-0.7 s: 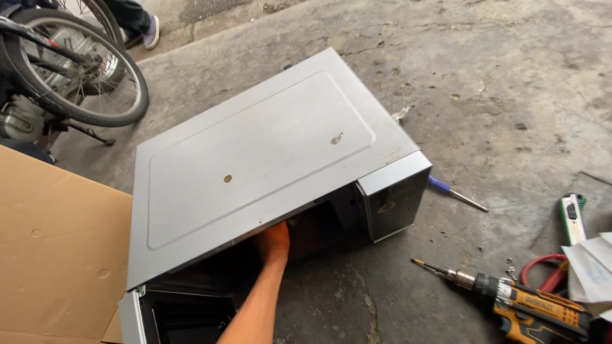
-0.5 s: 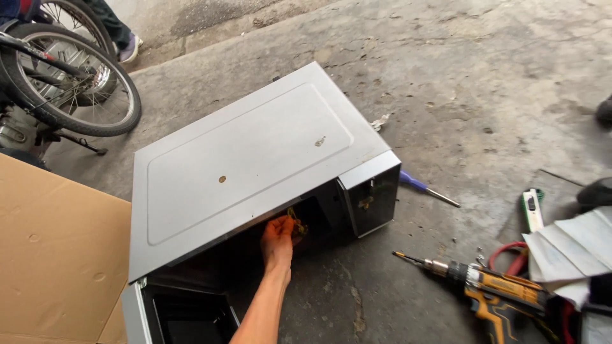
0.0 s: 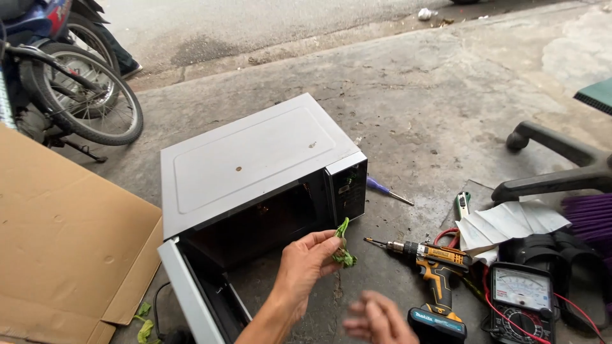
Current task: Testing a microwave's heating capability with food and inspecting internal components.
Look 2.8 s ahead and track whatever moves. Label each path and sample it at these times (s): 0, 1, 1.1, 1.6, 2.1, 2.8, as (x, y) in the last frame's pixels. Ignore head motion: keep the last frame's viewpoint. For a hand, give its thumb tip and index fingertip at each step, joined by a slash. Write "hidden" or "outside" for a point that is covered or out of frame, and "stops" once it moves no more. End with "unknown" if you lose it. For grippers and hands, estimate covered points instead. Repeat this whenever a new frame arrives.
green leafy vegetable sprig: (342, 247) hidden hidden hidden outside outside
right hand: (372, 306)/(364, 294) (364, 267)/(359, 259) (361, 270)/(356, 264) (345, 272)/(342, 268) (350, 278)/(349, 275) (357, 276)/(356, 266)

